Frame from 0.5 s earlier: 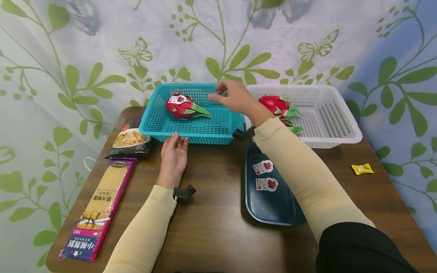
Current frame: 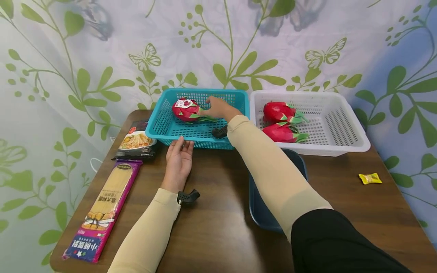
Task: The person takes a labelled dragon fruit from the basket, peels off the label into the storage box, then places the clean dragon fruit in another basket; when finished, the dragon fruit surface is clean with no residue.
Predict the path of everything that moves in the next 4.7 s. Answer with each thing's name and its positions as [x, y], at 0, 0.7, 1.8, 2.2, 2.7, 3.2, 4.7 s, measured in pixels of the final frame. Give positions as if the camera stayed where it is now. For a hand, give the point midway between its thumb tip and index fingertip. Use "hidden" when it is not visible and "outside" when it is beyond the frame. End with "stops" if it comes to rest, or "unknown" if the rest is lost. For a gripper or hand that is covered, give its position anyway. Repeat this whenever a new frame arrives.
red dragon fruit: [187, 111] [185, 108] [184, 125] [207, 165] [206, 171] [207, 172] [213, 172]
white and red fruit label sticker: [184, 103] [184, 102] [181, 116] [203, 157] [199, 166] [201, 167] [241, 175]
left hand: [181, 138] [183, 137] [182, 137] [183, 137] [183, 138] [183, 138] [215, 170]
right hand: [203, 107] [191, 106] [191, 119] [213, 161] [210, 169] [211, 171] [251, 171]

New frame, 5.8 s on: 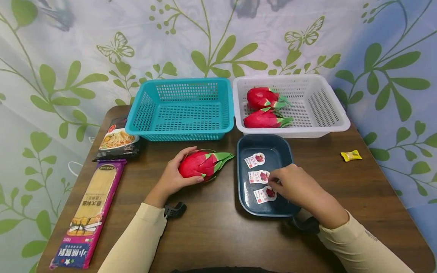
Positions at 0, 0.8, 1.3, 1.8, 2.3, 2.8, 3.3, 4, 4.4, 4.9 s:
red dragon fruit: [199, 165] [200, 166] [200, 166] [200, 167] [199, 166] [192, 159] [283, 106] [309, 112] [310, 116] [309, 116]
left hand: [201, 163] [201, 163] [202, 164] [202, 164] [202, 166] [196, 156] [287, 105] [315, 116] [310, 116] [255, 101]
right hand: [271, 186] [300, 143] [310, 131] stops

